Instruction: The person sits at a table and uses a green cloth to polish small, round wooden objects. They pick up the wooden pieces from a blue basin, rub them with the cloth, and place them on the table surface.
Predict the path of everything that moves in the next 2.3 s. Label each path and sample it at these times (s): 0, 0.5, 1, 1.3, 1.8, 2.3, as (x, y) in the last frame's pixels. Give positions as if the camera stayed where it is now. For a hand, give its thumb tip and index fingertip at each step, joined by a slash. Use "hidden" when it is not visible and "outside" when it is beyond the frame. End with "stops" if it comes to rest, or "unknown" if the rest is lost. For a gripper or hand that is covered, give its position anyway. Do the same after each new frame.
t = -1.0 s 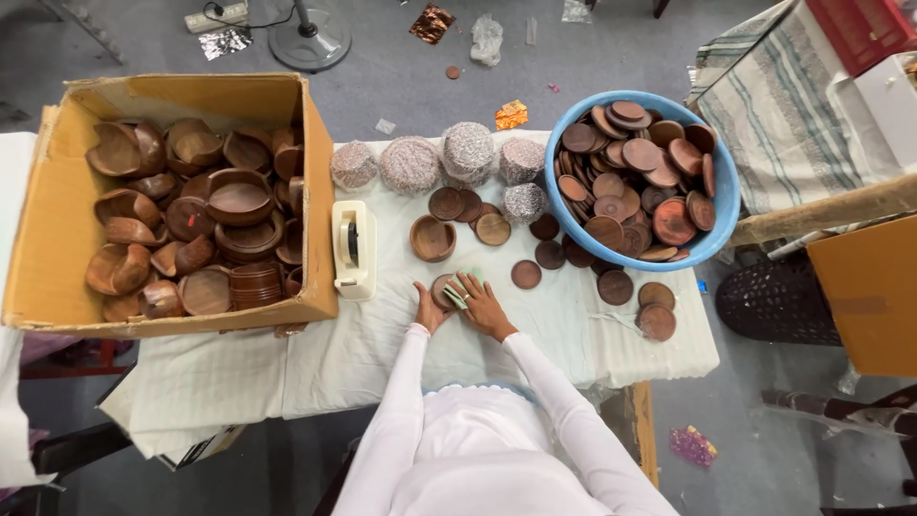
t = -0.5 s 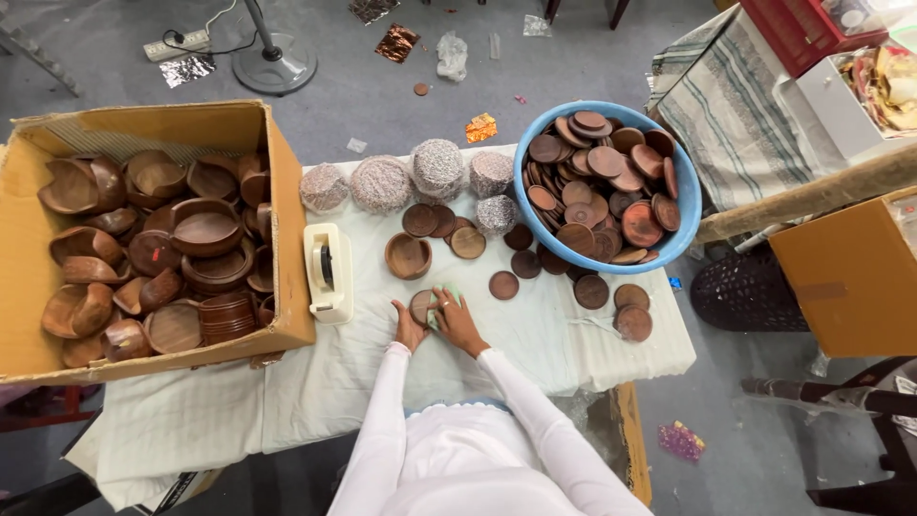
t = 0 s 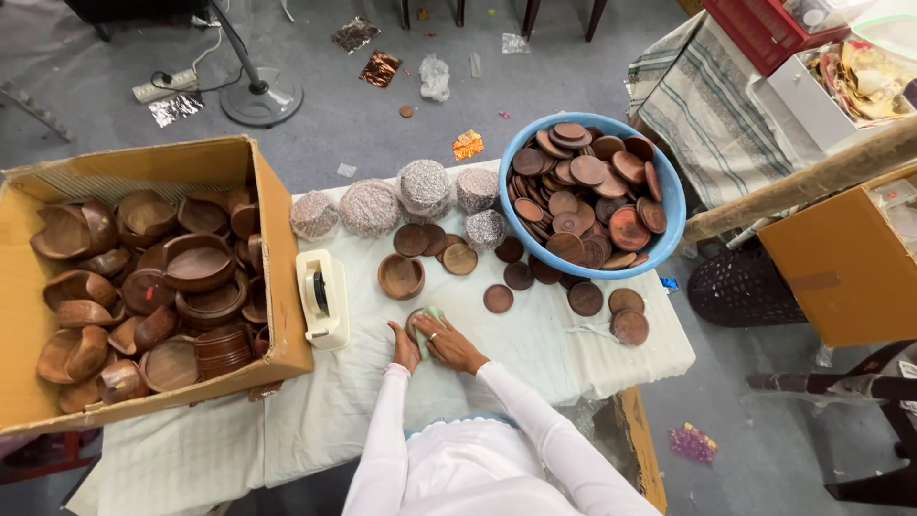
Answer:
green cloth: (427, 328) (418, 323) (416, 325) (432, 320) (443, 317) (428, 319)
right hand: (427, 343)/(413, 319) (418, 336)/(406, 307) (412, 338)/(398, 313) (434, 321)/(430, 295) (438, 324)/(430, 302) (423, 338)/(409, 314)

